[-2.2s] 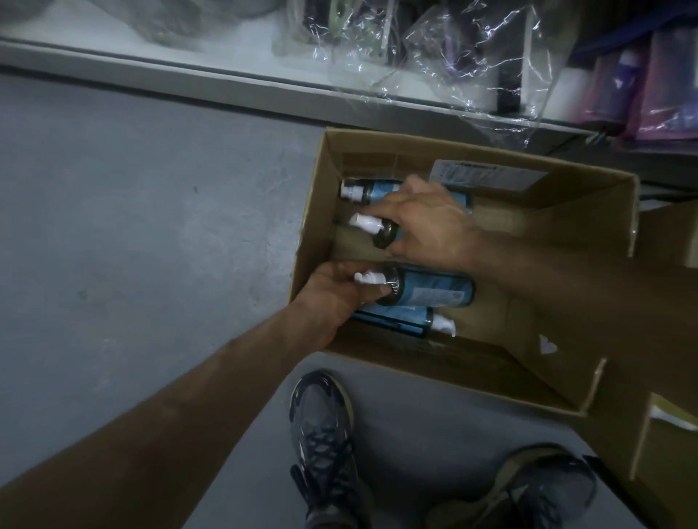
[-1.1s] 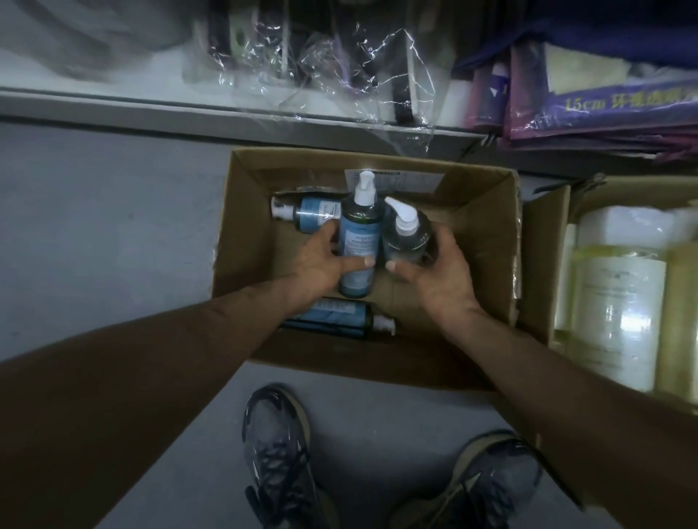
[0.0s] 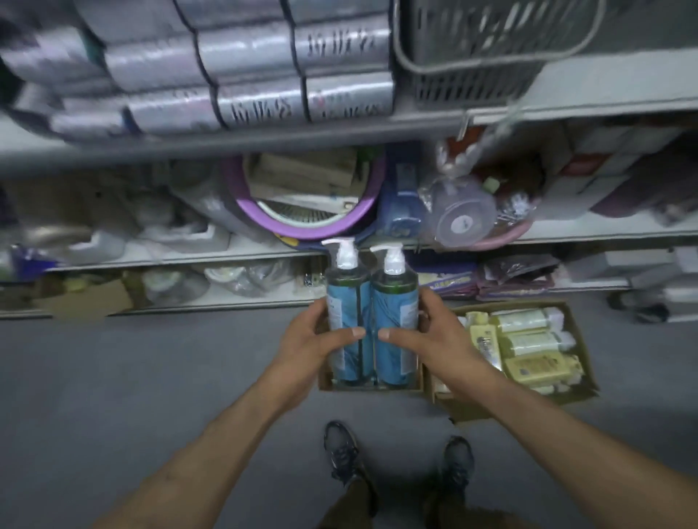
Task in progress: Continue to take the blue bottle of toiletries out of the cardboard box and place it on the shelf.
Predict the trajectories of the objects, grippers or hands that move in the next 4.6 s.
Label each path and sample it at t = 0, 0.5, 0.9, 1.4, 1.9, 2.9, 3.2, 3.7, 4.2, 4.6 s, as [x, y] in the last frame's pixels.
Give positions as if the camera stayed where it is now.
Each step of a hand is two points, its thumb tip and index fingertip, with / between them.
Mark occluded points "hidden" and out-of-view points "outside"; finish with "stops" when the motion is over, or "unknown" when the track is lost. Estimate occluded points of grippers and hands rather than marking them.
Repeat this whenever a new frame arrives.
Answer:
blue pump bottle: [395, 324] outside hidden hidden hidden hidden hidden hidden hidden hidden
left hand: [361, 334]/[353, 305] outside/[568, 37] unknown
right hand: [378, 331]/[395, 290] outside unknown

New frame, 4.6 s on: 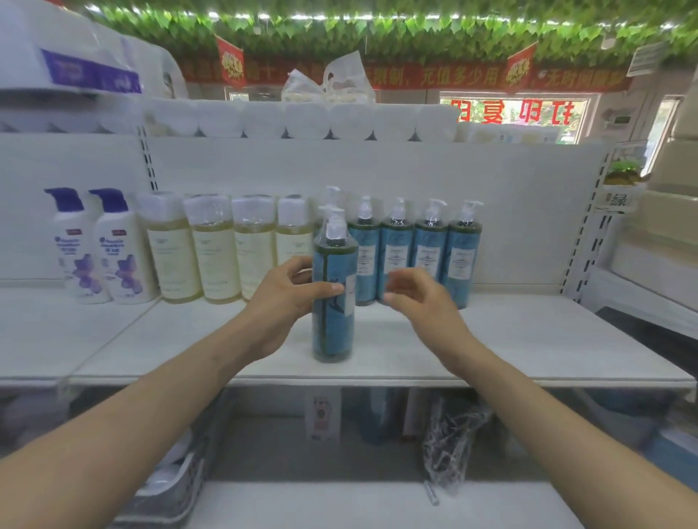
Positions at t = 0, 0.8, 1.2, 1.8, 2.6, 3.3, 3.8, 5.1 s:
blue pump bottle: [335, 292] [409, 291] [475, 280] [501, 266] [495, 264] [491, 270] stops
left hand: [339, 290]/[333, 266] [400, 304]/[393, 273] [384, 321]/[386, 306] [393, 337]/[393, 315] [396, 333]/[390, 312] [290, 338]/[280, 300] outside outside
right hand: [384, 297]/[390, 277] [394, 323]/[423, 293] [460, 310]/[485, 286] [490, 293]/[511, 270] [486, 295]/[507, 272] [327, 355]/[342, 312] outside outside

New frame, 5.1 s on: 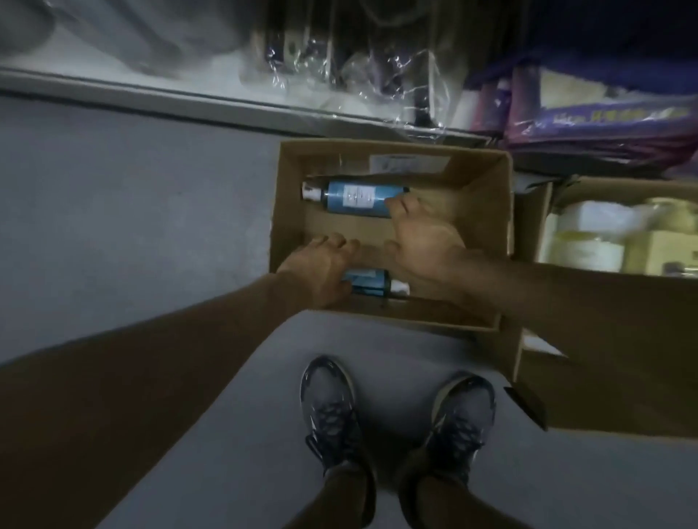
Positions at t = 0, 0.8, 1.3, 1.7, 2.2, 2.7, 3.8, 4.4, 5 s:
blue pump bottle: [360, 197] [377, 229] [391, 224] [479, 127] hidden hidden hidden hidden hidden
blue pump bottle: [362, 282] [360, 276] [364, 261] [364, 185] hidden hidden hidden hidden hidden
left hand: [350, 282]/[353, 243] [348, 284]/[357, 253] [352, 274]/[360, 239] [348, 239]/[332, 184] unknown
right hand: [388, 242]/[389, 201] [393, 242]/[388, 213] [393, 243]/[397, 208] [457, 164]/[484, 99] unknown

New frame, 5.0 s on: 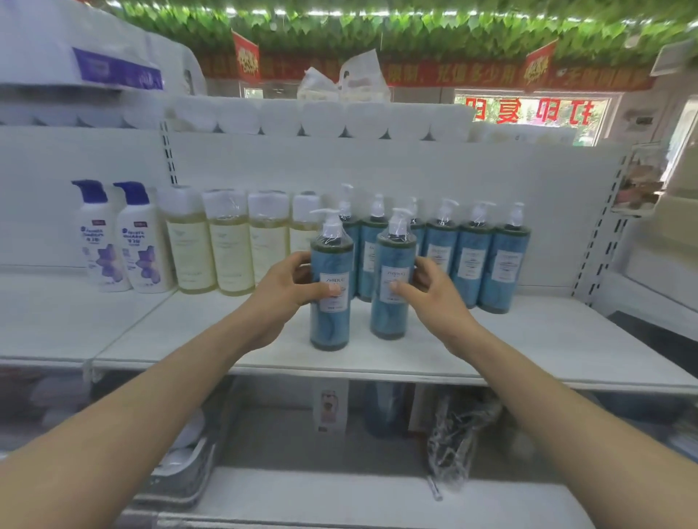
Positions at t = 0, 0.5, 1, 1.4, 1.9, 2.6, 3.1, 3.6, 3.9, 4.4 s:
blue pump bottle: [393, 280] [386, 278] [378, 267] [377, 268] [377, 267] [376, 268] [376, 267] [362, 269] [362, 269] hidden
blue pump bottle: [330, 287] [335, 285] [337, 285] [337, 284] [338, 268] [340, 266] [339, 264] [328, 266] [328, 266] hidden
left hand: [336, 289]/[330, 261] [340, 286]/[335, 258] [345, 309]/[329, 267] [347, 316]/[322, 278] [343, 297]/[325, 268] [341, 304]/[322, 279] [340, 304]/[319, 282] [266, 346]/[255, 311] [173, 427]/[164, 379] outside
right hand: [391, 284]/[399, 261] [381, 315]/[393, 292] [374, 301]/[387, 282] [376, 307]/[394, 283] [407, 312]/[413, 297] [377, 309]/[391, 298] [379, 313]/[394, 301] [287, 345]/[304, 316] [203, 424]/[224, 383] outside

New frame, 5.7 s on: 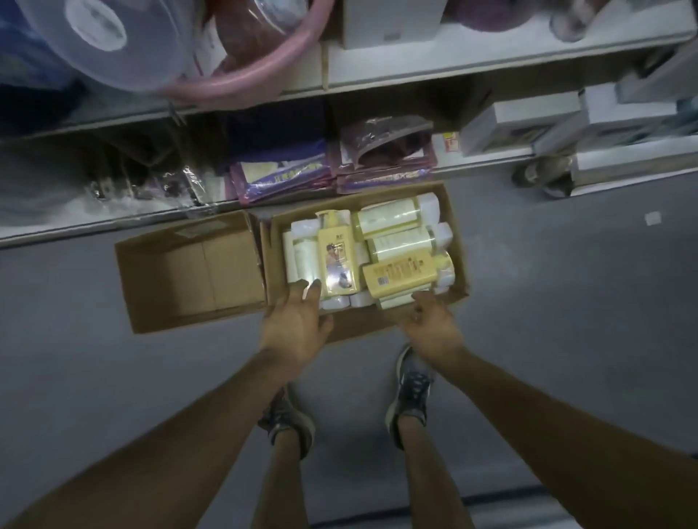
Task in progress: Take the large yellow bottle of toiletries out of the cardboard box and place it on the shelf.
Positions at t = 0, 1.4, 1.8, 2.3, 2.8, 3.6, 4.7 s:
large yellow pump bottle: [337, 257] [342, 254] [341, 257] [342, 258] [316, 269] hidden hidden
large yellow pump bottle: [404, 273] [399, 263] [394, 257] [393, 260] [385, 272] hidden hidden
left hand: [329, 314]/[316, 281] [354, 269]/[324, 254] [347, 264]/[328, 256] [349, 266]/[326, 254] [316, 286]/[309, 262] unknown
right hand: [399, 315]/[410, 298] [408, 265]/[420, 261] [401, 255]/[407, 260] [383, 249]/[398, 255] [386, 271]/[388, 263] unknown

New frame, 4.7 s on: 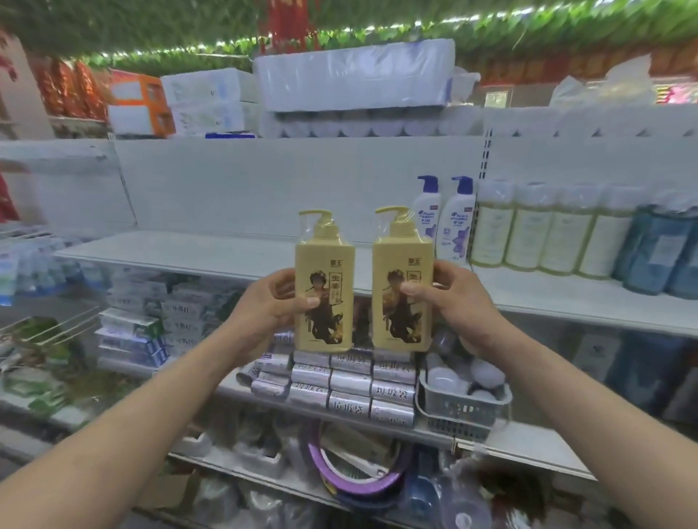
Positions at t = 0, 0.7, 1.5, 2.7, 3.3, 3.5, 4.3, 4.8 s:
large yellow pump bottle: [324, 291] [350, 243] [380, 231] [370, 207] [373, 217] [376, 218] stops
large yellow pump bottle: [401, 289] [416, 257] [428, 244] [397, 239] [336, 227] [342, 225] [356, 223] [352, 220]
left hand: [319, 304]/[313, 277] [343, 250]/[340, 233] [374, 237]/[374, 222] [379, 221]/[384, 214] [333, 235]/[329, 210] [339, 232]/[334, 209] [350, 232]/[348, 208] [347, 230]/[330, 209]
right hand: [403, 281]/[408, 267] [417, 255]/[423, 241] [425, 241]/[435, 227] [398, 237]/[407, 224] [372, 213]/[379, 205] [384, 215]/[392, 199] [395, 210]/[394, 194] [398, 222]/[400, 201]

